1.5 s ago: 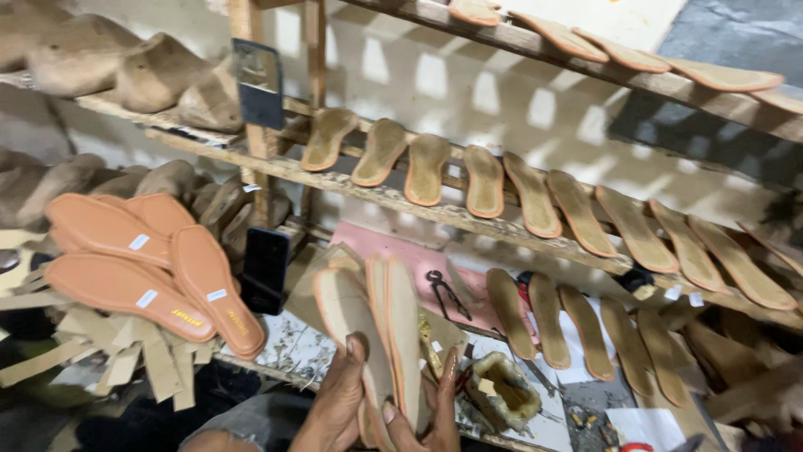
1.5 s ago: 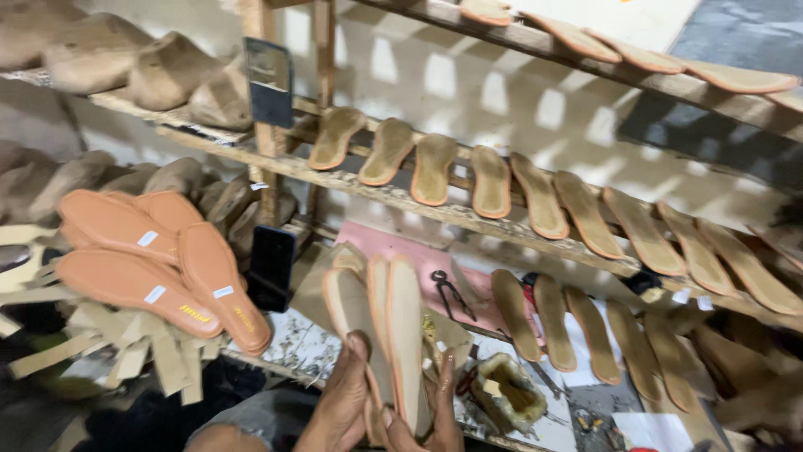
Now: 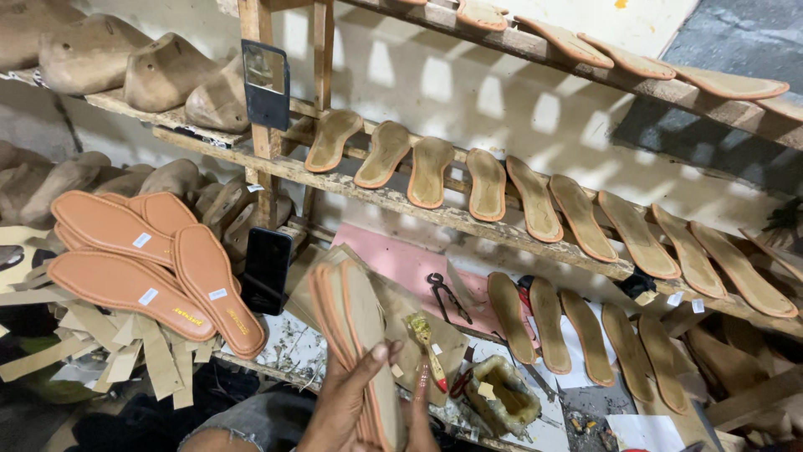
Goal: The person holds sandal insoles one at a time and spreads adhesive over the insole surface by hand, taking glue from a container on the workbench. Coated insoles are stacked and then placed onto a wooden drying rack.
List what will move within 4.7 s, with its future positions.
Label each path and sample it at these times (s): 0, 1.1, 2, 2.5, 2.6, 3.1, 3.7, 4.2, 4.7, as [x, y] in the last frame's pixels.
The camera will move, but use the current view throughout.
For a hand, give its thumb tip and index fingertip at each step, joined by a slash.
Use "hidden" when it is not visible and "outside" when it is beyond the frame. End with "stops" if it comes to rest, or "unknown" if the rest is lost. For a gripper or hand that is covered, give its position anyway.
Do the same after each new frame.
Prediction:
stack of orange-edged insoles: [358, 352] [327, 324] [344, 362] [289, 361] [290, 357] [336, 358] [340, 382] [248, 351] [173, 333]
black metal pincers: [445, 295] [493, 296] [516, 368] [529, 410] stops
glue brush with red-tipped handle: [428, 349] [428, 349] [428, 349] [401, 344] [403, 343] [430, 319] [626, 440] [606, 451] [606, 451]
brown paper sheets: [391, 320] [391, 320] [391, 320] [391, 320] [391, 320] [391, 320] [391, 320] [352, 350] [333, 334]
left hand: [382, 348]/[360, 318] [359, 331]/[337, 299] [379, 354]/[346, 321] [320, 344]/[286, 321] [322, 346]/[294, 316] [362, 354]/[327, 326] [376, 382]/[350, 344] [294, 355]/[240, 320] [219, 322]/[144, 305]
right hand: [371, 440]/[423, 348] [502, 315]/[511, 265] [531, 405]/[535, 384] [402, 375]/[424, 322] [406, 374]/[434, 326] [443, 361]/[464, 310] outside/[659, 447] [411, 391]/[433, 346] [353, 321]/[383, 268]

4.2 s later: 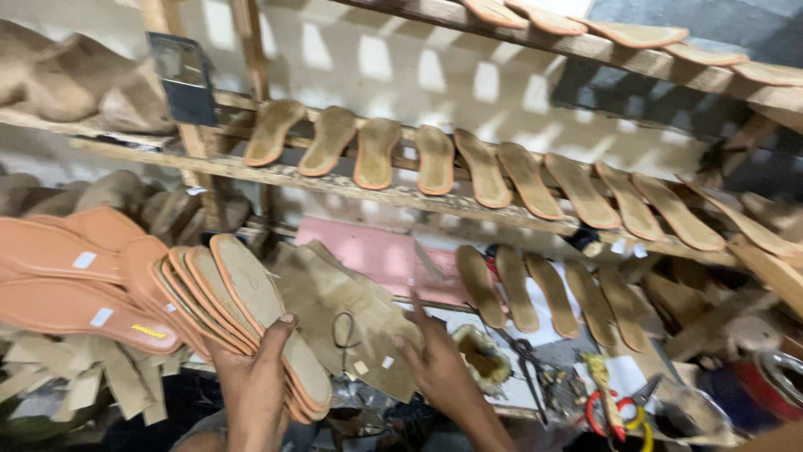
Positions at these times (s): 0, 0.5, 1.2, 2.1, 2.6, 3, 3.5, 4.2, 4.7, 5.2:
stack of orange-edged insoles: [242, 324] [164, 317] [164, 329] [230, 339] [258, 362] [259, 347] [321, 339] [304, 345] [327, 347] [364, 357]
brown paper sheets: [345, 320] [332, 315] [362, 306] [549, 443] outside outside hidden hidden hidden hidden
tan insole with orange rim: hidden hidden [190, 319] [257, 338] [272, 351] [282, 350] [338, 336] [321, 339] [342, 350] [375, 362]
left hand: [288, 323]/[229, 297] [209, 302]/[130, 294] [203, 311]/[140, 297] [268, 339]/[263, 327] [284, 353]/[273, 330] [292, 345]/[271, 315] [348, 349]/[337, 312] [329, 331]/[321, 315] [352, 345]/[353, 330] [375, 378]/[383, 348]
right hand: [406, 350]/[422, 307] [343, 296]/[367, 242] [367, 299]/[373, 234] outside outside outside [489, 444]/[497, 429] [418, 402]/[447, 355] [470, 339]/[468, 348] [497, 329]/[464, 335]

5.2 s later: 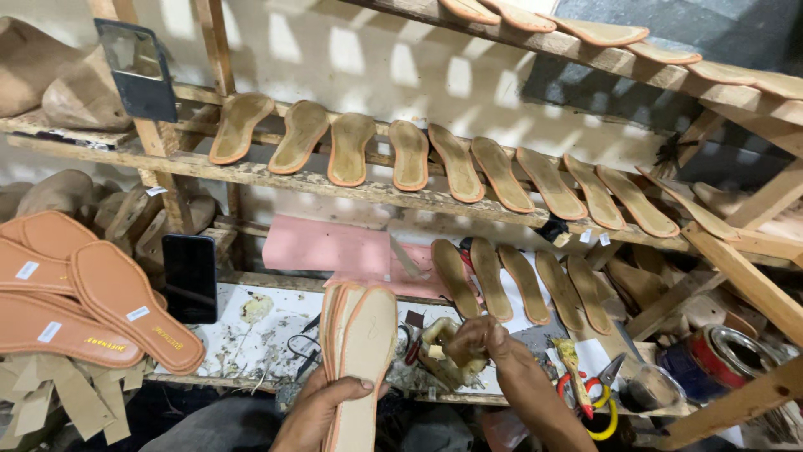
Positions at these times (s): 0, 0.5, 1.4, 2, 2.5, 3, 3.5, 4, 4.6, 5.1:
stack of orange-edged insoles: [353, 364] [379, 370] [379, 374] [366, 388] [349, 383] [352, 399] [316, 382] [327, 383] [329, 375] [291, 374]
tan insole with orange rim: [364, 369] [390, 376] [391, 380] [380, 392] [362, 385] [365, 399] [331, 376] [341, 380] [357, 379] [330, 341]
left hand: [365, 386]/[371, 353] [384, 408]/[389, 342] [387, 399]/[386, 352] [354, 376]/[383, 360] [334, 362]/[368, 354] [345, 365]/[378, 375] [312, 356]/[345, 345] [320, 366]/[349, 349] [337, 375]/[338, 343] [317, 352]/[287, 316]
right hand: [487, 329]/[454, 337] [458, 360]/[429, 319] [440, 357]/[421, 310] [423, 355]/[372, 337] [436, 415]/[364, 386] [414, 389]/[348, 398] [420, 426]/outside [433, 422]/[365, 410] [433, 341]/[439, 284] [408, 402]/[420, 341]

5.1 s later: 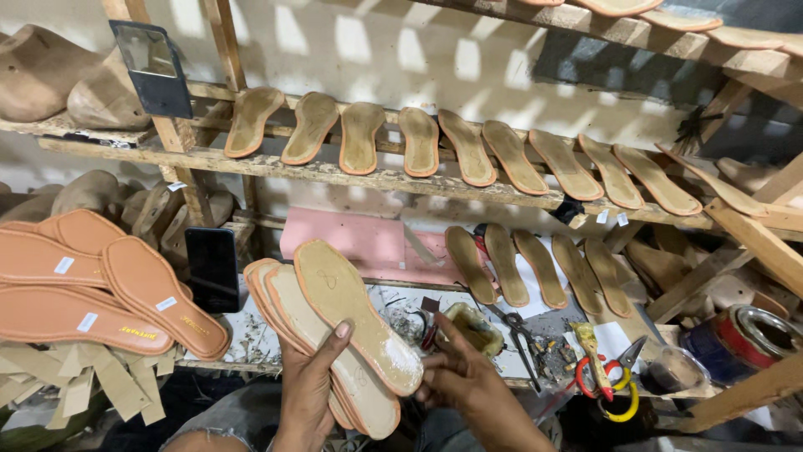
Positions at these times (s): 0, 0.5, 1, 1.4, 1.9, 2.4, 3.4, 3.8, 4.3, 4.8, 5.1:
stack of orange-edged insoles: [320, 349] [327, 352] [313, 350] [315, 348] [325, 340] [327, 338] [341, 339] [348, 328] [347, 339] [352, 335] [334, 315]
tan insole with orange rim: [355, 318] [375, 293] [365, 285] [360, 289] [426, 253] [430, 254] [428, 258] [415, 250] [418, 256] [432, 254] [433, 262]
tan insole with orange rim and pen marks: [333, 353] [338, 352] [325, 350] [328, 350] [336, 342] [340, 341] [353, 341] [358, 331] [361, 339] [366, 335] [351, 315]
left hand: [344, 328]/[314, 296] [333, 319]/[295, 314] [326, 322]/[286, 301] [330, 323]/[287, 303] [345, 324]/[306, 298] [351, 329]/[317, 304] [361, 329]/[339, 309] [367, 321]/[347, 310] [365, 324]/[363, 322] [376, 325]/[361, 314] [378, 327]/[337, 295]
right hand: [431, 375]/[440, 319] [410, 331]/[427, 281] [394, 341]/[376, 285] [372, 333]/[389, 268] [444, 242]/[440, 239] [435, 259]/[445, 236] [421, 265]/[437, 233] [423, 253]/[429, 236] [433, 278]/[428, 244] [410, 280]/[406, 252] [457, 270]/[459, 236]

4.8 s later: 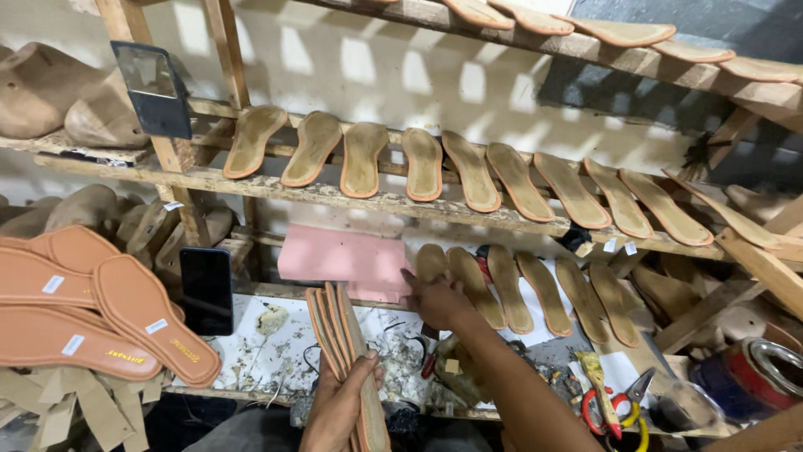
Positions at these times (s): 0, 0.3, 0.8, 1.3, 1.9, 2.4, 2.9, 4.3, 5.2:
stack of orange-edged insoles: [346, 364] [327, 344] [356, 382] [377, 392] [385, 392] [384, 387] [398, 402] [343, 388] [363, 400]
tan insole with orange rim and pen marks: [361, 364] [345, 344] [366, 387] [386, 399] [397, 399] [395, 394] [411, 408] [359, 391] [378, 409]
left hand: [372, 354]/[357, 341] [374, 358]/[331, 321] [380, 378]/[372, 363] [368, 370]/[398, 370] [394, 392]/[401, 356] [388, 387]/[398, 364] [400, 399]/[412, 367] [344, 371]/[361, 353] [362, 381]/[377, 356]
right hand: [408, 303]/[405, 274] [458, 295]/[460, 259] [462, 408]/[461, 365] [491, 378]/[490, 392] [463, 365]/[420, 325] [466, 387]/[416, 369] [460, 358]/[415, 325] outside [427, 425]/[367, 418]

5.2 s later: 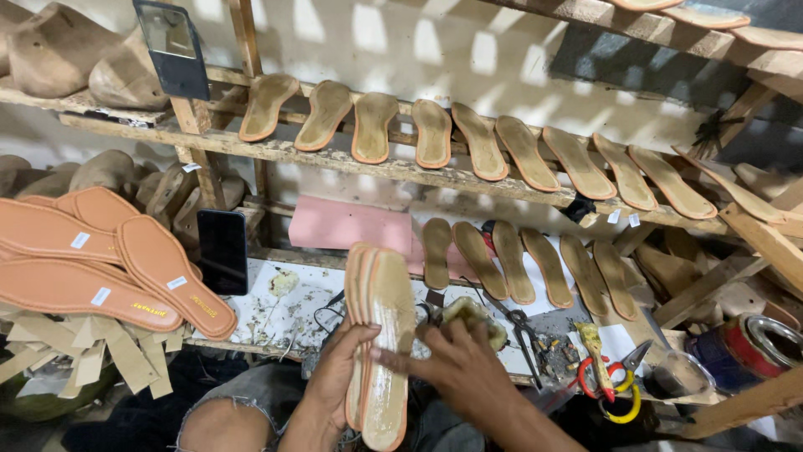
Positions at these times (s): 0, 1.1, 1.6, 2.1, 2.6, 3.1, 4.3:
stack of orange-edged insoles: [374, 344] [390, 339] [309, 320] [294, 312] [304, 328] [300, 318] [392, 336]
tan insole with orange rim and pen marks: [388, 349] [404, 344] [333, 317] [352, 310] [378, 244] [397, 237] [397, 237]
left hand: [374, 326]/[387, 307] [383, 350]/[391, 304] [317, 310]/[300, 281] [346, 308]/[295, 281] [316, 301]/[281, 285] [314, 298]/[291, 285] [398, 344]/[401, 314]
right hand: [431, 366]/[378, 357] [474, 302]/[441, 254] [416, 409]/[411, 371] [414, 371]/[434, 320] [392, 276]/[422, 253] [374, 289]/[389, 273] [496, 304]/[468, 305]

